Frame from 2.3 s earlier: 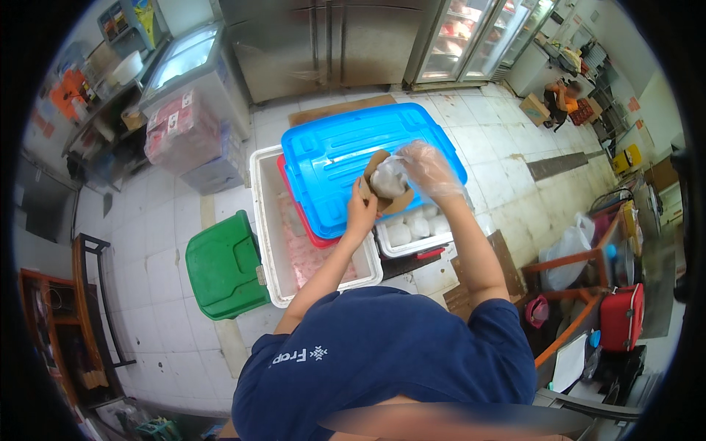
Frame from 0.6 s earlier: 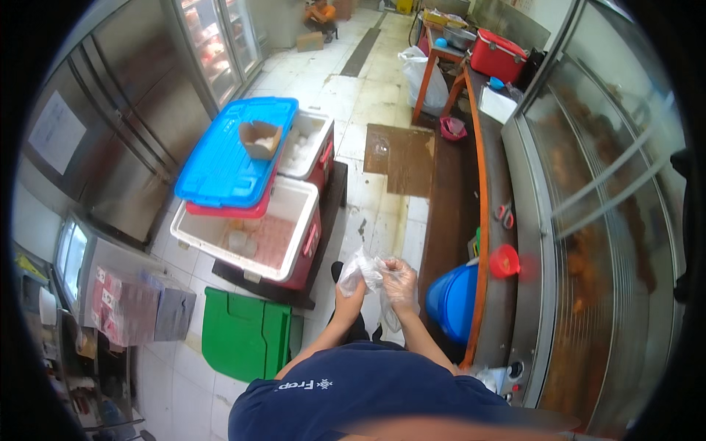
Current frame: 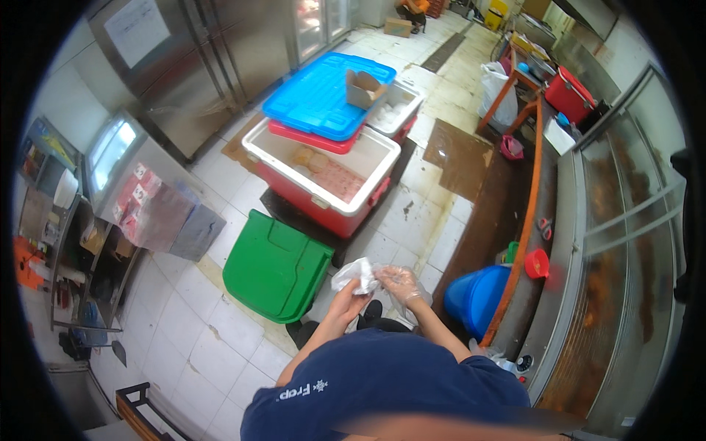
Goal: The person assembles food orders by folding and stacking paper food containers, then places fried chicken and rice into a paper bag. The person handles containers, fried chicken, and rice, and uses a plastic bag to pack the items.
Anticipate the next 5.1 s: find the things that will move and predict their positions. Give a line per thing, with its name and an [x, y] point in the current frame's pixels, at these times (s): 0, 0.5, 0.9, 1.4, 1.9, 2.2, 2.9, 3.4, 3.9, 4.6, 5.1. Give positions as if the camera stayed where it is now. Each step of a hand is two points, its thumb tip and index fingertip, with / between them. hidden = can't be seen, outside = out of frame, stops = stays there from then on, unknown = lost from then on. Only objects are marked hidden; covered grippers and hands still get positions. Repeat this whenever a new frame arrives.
brown paper food box: [364, 89] [364, 89] [364, 89] [364, 89] [364, 89] [364, 89] [357, 94] [424, 101] [507, 227] [540, 245] [553, 228]
thin plastic rice wrapper: [354, 277] [221, 326] [246, 275] hidden hidden hidden hidden hidden hidden hidden hidden
green trash bin lid: [277, 268] [277, 268] [277, 268] [268, 249] [271, 244] [269, 202] [269, 202] [269, 202] hidden hidden hidden
portion of white rice: [375, 90] [375, 90] [375, 90] [375, 90] [375, 90] [375, 90] [364, 93] [432, 87] [491, 136] [563, 226] [569, 209]
left hand: [359, 277]/[361, 268] [222, 323]/[223, 320] [259, 285]/[249, 277] [289, 286]/[288, 274] [285, 294]/[268, 281] [370, 298]/[367, 289] [365, 114]/[346, 93] [421, 120]/[403, 91] [485, 250]/[499, 215] [516, 262]/[534, 233] [527, 246]/[546, 217]
right hand: [376, 272]/[373, 268] [282, 227]/[280, 227] [373, 250]/[374, 248] [435, 278]/[434, 276] [437, 280]/[433, 282] [456, 286]/[445, 292] [470, 227]/[461, 229] [488, 166]/[489, 167] [502, 219]/[496, 224] [548, 249]/[551, 251] [541, 229]/[546, 240]

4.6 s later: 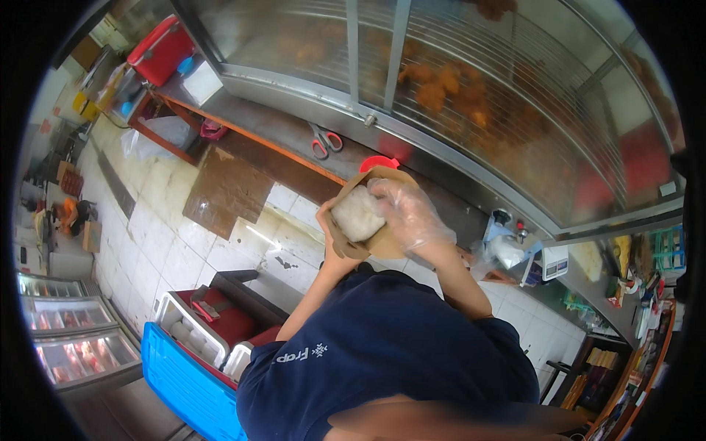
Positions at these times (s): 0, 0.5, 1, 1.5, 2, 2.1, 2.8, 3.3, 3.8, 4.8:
brown paper food box: [368, 216] [348, 199] [327, 171] [303, 160] [324, 159] [327, 155] [415, 167] [404, 181] [358, 146] [321, 133]
portion of white rice: [359, 214] [336, 199] [321, 168] [296, 162] [337, 160] [347, 160] [421, 160] [407, 185] [369, 148] [327, 134]
sliding glass warmer door: [524, 110] [524, 110] [524, 110] [524, 110] [524, 110] [524, 110] [524, 110] [550, 84] outside outside
left hand: [381, 234]/[342, 200] [363, 221]/[321, 184] [350, 204]/[314, 158] [326, 201]/[294, 155] [334, 198]/[317, 147] [339, 193]/[320, 141] [414, 210]/[398, 155] [415, 209]/[384, 175] [378, 175]/[352, 150] [337, 150]/[313, 132]
right hand: [377, 207]/[378, 190] [342, 204]/[355, 183] [342, 165]/[339, 150] [315, 201]/[306, 184] [327, 180]/[329, 171] [332, 170]/[334, 161] [453, 177]/[453, 163] [648, 186]/[662, 199] [540, 66]/[541, 61] outside

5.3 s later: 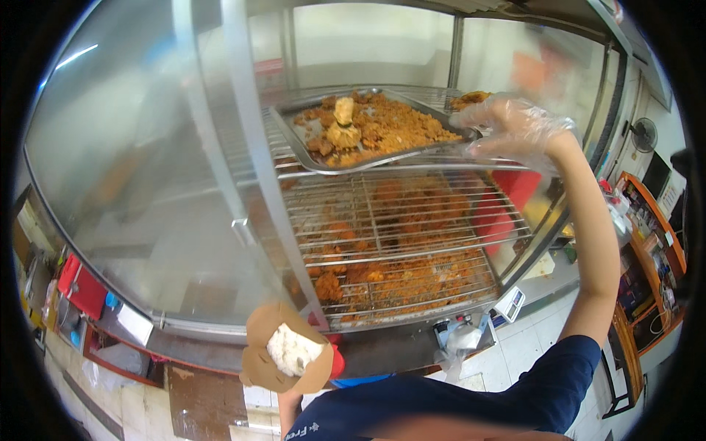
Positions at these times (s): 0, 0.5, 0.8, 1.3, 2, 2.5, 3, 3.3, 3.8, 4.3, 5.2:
brown paper food box: [287, 351] [279, 355] [270, 364] [262, 366] [261, 361] [265, 364] [301, 353] [328, 344] [341, 346] [345, 337] [350, 326]
portion of white rice: [292, 349] [285, 356] [278, 363] [268, 366] [265, 360] [268, 362] [305, 349] [324, 355] [328, 343] [332, 333] [333, 320]
handful of fried chicken pieces: hidden hidden hidden hidden [347, 100] [367, 49] [429, 94] [312, 346] [342, 372] [343, 358] [348, 355]
left hand: [292, 352]/[266, 342] [303, 343]/[276, 336] [305, 334]/[277, 326] [293, 339]/[267, 333] [287, 351]/[260, 346] [286, 377]/[257, 371] [321, 382]/[276, 357] [365, 373]/[309, 330] [378, 371]/[313, 329] [367, 356]/[307, 322] [370, 349]/[316, 312]
right hand: [471, 144]/[467, 121] [433, 92]/[446, 103] [381, 83]/[387, 79] [357, 93]/[379, 99] [334, 107]/[354, 102] [356, 44]/[369, 52] [421, 68]/[413, 44] [305, 362]/[307, 343] [342, 371]/[332, 366] [368, 343]/[360, 331] [365, 348]/[353, 344]

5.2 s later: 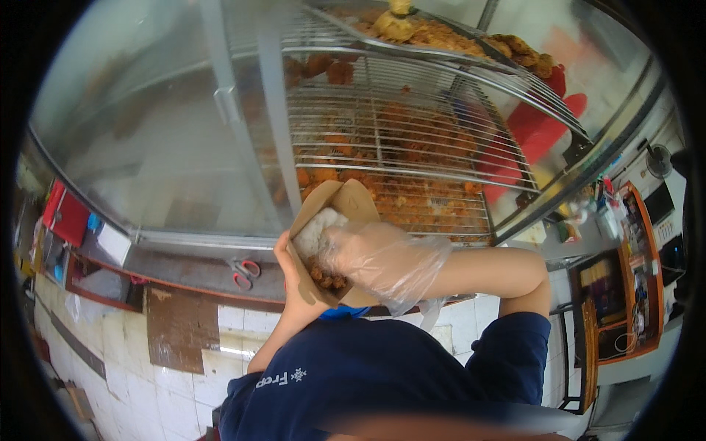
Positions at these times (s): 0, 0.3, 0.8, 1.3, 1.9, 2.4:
brown paper food box: [334, 243] [346, 239] [374, 203] [389, 201] [388, 202] [385, 196]
portion of white rice: [317, 234] [335, 226] [376, 203] [392, 197] [390, 199] [387, 192]
handful of fried chicken pieces: [328, 276] [331, 270] [360, 231] [365, 216] [364, 216] [361, 210]
yellow tied dumpling-shaped bundle: [395, 21] [395, 21] [395, 21] [393, 16] outside outside
left hand: [353, 272]/[298, 223] [363, 279]/[309, 213] [393, 253]/[364, 177] [386, 253]/[383, 182] [382, 248]/[372, 174] [388, 242]/[367, 165]
right hand: [348, 268]/[335, 262] [355, 279]/[356, 268] [452, 165]/[446, 157] [388, 20]/[393, 3] [364, 20]/[380, 21] [422, 26]/[433, 27]

